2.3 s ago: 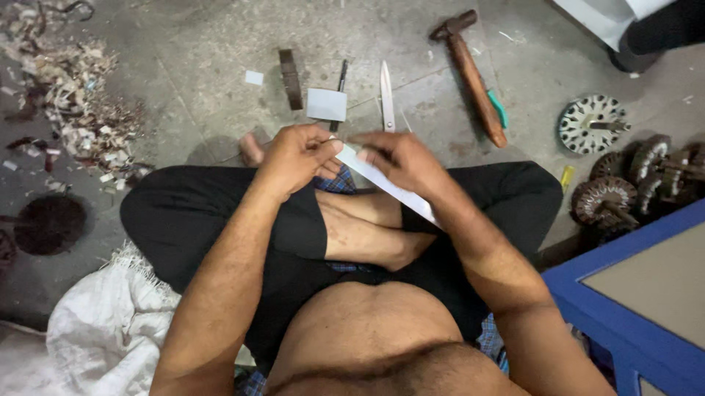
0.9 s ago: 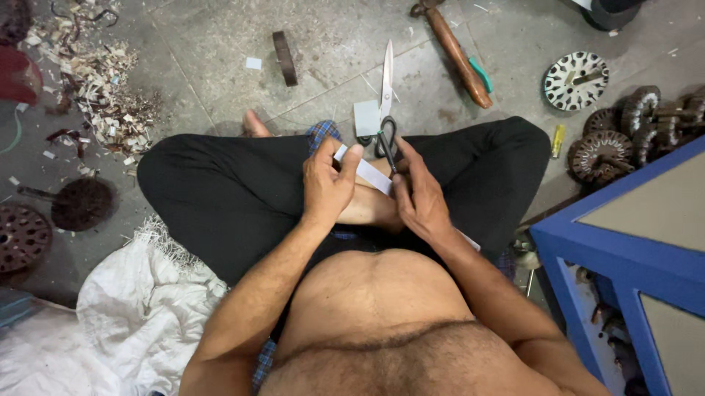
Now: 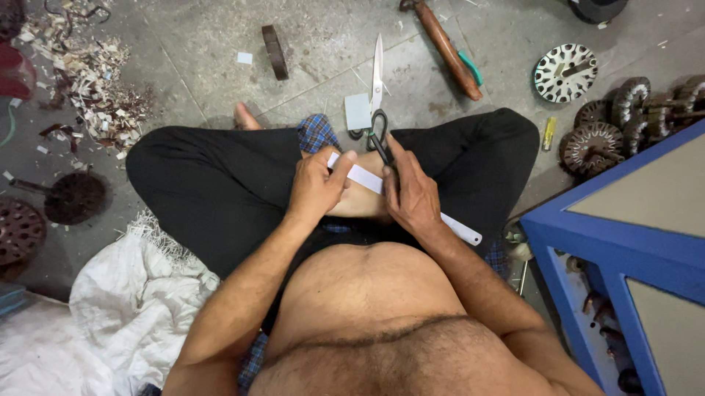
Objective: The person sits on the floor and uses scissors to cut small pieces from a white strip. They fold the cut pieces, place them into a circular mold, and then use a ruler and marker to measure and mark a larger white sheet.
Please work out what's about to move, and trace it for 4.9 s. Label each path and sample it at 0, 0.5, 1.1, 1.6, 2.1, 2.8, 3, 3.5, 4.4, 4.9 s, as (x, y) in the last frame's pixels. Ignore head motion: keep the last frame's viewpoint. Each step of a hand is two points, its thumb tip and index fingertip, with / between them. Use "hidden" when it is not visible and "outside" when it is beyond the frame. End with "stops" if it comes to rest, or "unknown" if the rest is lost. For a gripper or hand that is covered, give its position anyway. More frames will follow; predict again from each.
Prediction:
steel ruler: (405, 199) (404, 200) (402, 200) (408, 212) (412, 220) (401, 209) (402, 209) (407, 204) stops
black marker pen: (386, 157) (383, 158) (382, 159) (379, 178) (380, 181) (398, 206) (390, 206) (403, 193) stops
black marker cap: (376, 141) (374, 143) (373, 144) (358, 171) (354, 177) (344, 159) (346, 161) (349, 165) stops
left hand: (352, 155)/(345, 175) (354, 152)/(345, 173) (343, 147)/(345, 172) (360, 169)/(359, 170) (364, 171)/(357, 173) (323, 142)/(335, 161) (322, 143)/(340, 160) stops
right hand: (388, 170)/(392, 136) (386, 172)/(390, 135) (385, 171)/(388, 136) (379, 186)/(369, 167) (371, 184)/(376, 175) (394, 201)/(383, 193) (387, 198)/(379, 180) (371, 192)/(370, 180) stops

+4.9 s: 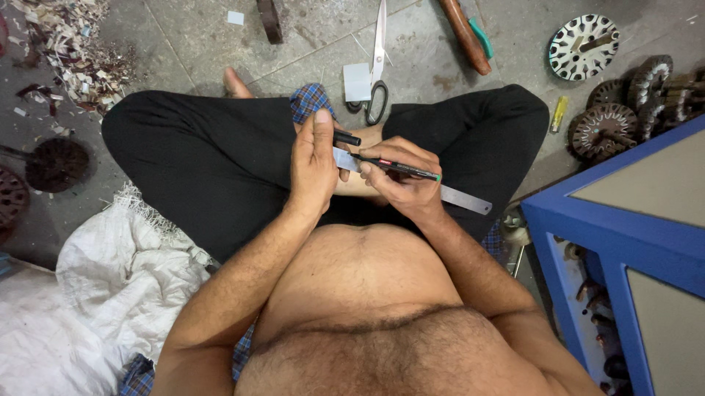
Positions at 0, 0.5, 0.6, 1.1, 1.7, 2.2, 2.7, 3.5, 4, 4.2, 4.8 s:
black marker pen: (399, 167) (399, 167) (399, 168) (398, 169) (398, 168) (411, 163) (418, 156) (401, 160) (399, 148) (399, 148) (482, 76)
left hand: (322, 115)/(341, 133) (322, 115)/(343, 133) (322, 115)/(342, 133) (322, 116)/(342, 134) (322, 114)/(342, 133) (323, 113)/(342, 133) (322, 111)/(339, 131) (338, 117)/(351, 135) (341, 112)/(355, 131) (350, 112)/(364, 131) (368, 131)/(364, 125)
right hand: (364, 166)/(363, 152) (363, 166)/(364, 151) (364, 166)/(363, 153) (363, 166)/(364, 152) (363, 166)/(364, 153) (377, 157)/(378, 142) (390, 155)/(387, 138) (369, 160)/(370, 136) (380, 156)/(386, 129) (386, 151)/(387, 134) (463, 81)/(469, 61)

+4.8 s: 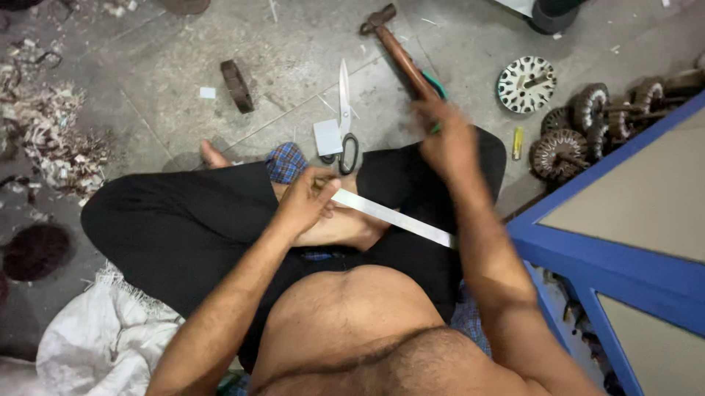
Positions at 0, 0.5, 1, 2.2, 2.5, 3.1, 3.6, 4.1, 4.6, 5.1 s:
steel ruler: (397, 219) (386, 221) (386, 221) (386, 221) (386, 221) (386, 221) (388, 215) (428, 180) (375, 105) (363, 111)
black marker pen: (434, 123) (451, 113) (466, 104) stops
wooden-handled hammer: (402, 59) (392, 55) (332, 68) (145, 101) stops
large black-handled scissors: (346, 117) (346, 117) (315, 108) (149, 151) stops
green-handled pliers: (433, 84) (420, 75) (351, 74) hidden hidden (178, 126) stops
dark circular metal mold: (236, 87) (230, 83) (225, 86) (194, 70) stops
small white rectangular sheet: (327, 136) (327, 136) (294, 133) hidden hidden hidden (211, 120) stops
large white sheet: (515, 4) (515, 4) (515, 4) outside outside (324, 66) (320, 60) (346, 71) (359, 53) (347, 46)
left hand: (337, 183)/(333, 177) (238, 80)/(211, 76) (223, 80)/(196, 65) (195, 74)/(172, 55) (195, 79)/(175, 67) (253, 87)/(278, 100) (311, 70)/(315, 50) (280, 56)/(261, 35) (298, 31)/outside (326, 164)/(308, 132)
right hand: (417, 130)/(419, 113) (397, 87)/(430, 54) (310, 131)/(349, 74) outside outside (297, 131)/(316, 68) (363, 213)/(354, 176) (399, 180)/(384, 151) (360, 106)/(347, 92) (351, 107)/(335, 96)

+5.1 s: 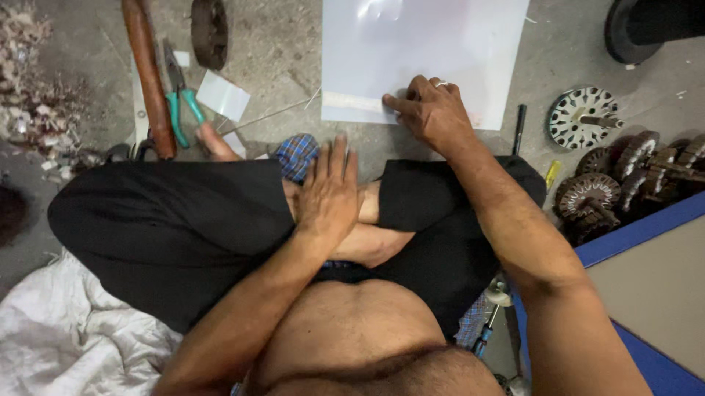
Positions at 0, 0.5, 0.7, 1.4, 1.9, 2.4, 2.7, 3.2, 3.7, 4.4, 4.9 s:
steel ruler: (403, 109) (408, 122) (409, 124) stops
black marker pen: (519, 131) (519, 131) (519, 131) (519, 131) (519, 131) (519, 131) (519, 131) (519, 131) (519, 131) (519, 131) (534, 134)
black marker cap: (521, 114) (521, 114) (521, 114) (521, 114) (521, 114) (521, 114) (521, 114) (521, 114) (521, 114) (521, 114) (536, 116)
left hand: (362, 188)/(350, 146) (368, 172)/(344, 126) (366, 169)/(343, 127) (362, 166)/(342, 128) (359, 163)/(344, 127) (360, 164)/(343, 128) (357, 164)/(342, 129) (358, 163)/(343, 128) (362, 162)/(345, 128) (353, 156)/(347, 127) (362, 167)/(356, 129)
right hand: (403, 120)/(387, 103) (400, 121)/(385, 114) (402, 124)/(385, 116) (401, 130)/(388, 121) (404, 131)/(388, 119) (406, 132)/(390, 120) (406, 132)/(390, 120) (406, 132)/(390, 120) (406, 131)/(390, 120) (419, 129)/(403, 114) (533, 144)/(548, 136)

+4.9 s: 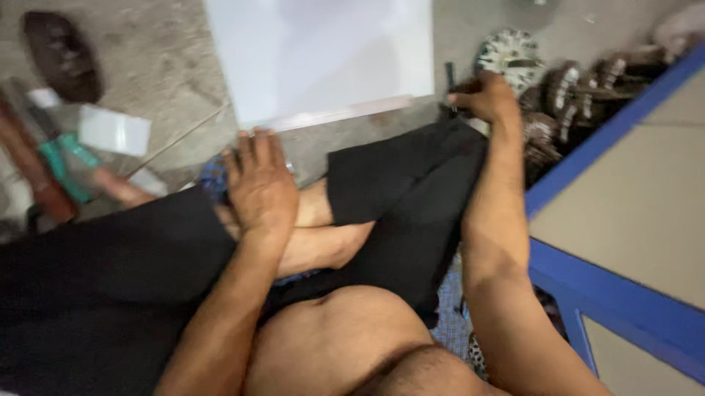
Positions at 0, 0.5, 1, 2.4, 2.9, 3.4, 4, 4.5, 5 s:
black marker pen: (452, 90) (454, 87) (474, 77) (298, 90) (292, 99) (291, 101) (289, 101) (290, 101) (300, 92)
right hand: (453, 101)/(465, 90) (459, 90)/(465, 85) (470, 75)/(475, 73) (275, 108)/(272, 100) (271, 118)/(267, 108) (271, 119)/(268, 110) (268, 119)/(265, 110) (270, 118)/(266, 109) (276, 104)/(271, 96)

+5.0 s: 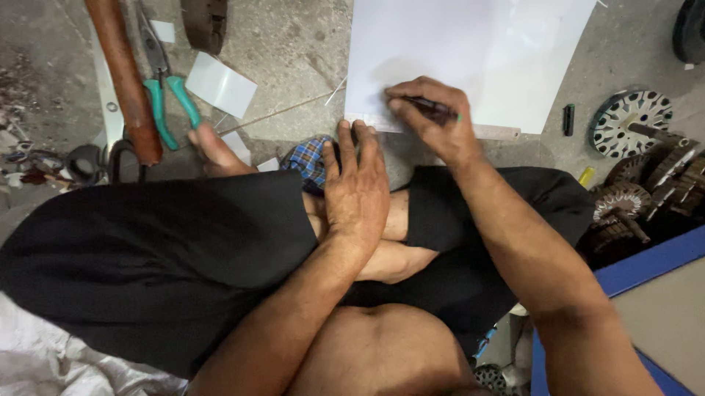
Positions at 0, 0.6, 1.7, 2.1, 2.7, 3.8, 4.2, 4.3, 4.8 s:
steel ruler: (433, 128) (449, 84) (476, 40) outside outside outside outside stops
black marker pen: (426, 106) (441, 70) outside outside outside stops
left hand: (374, 170)/(368, 133) (373, 167)/(369, 125) (385, 148)/(380, 133) (418, 4)/outside (434, 4)/outside stops
right hand: (392, 108)/(390, 98) (417, 71)/(412, 54) outside outside outside outside outside outside outside

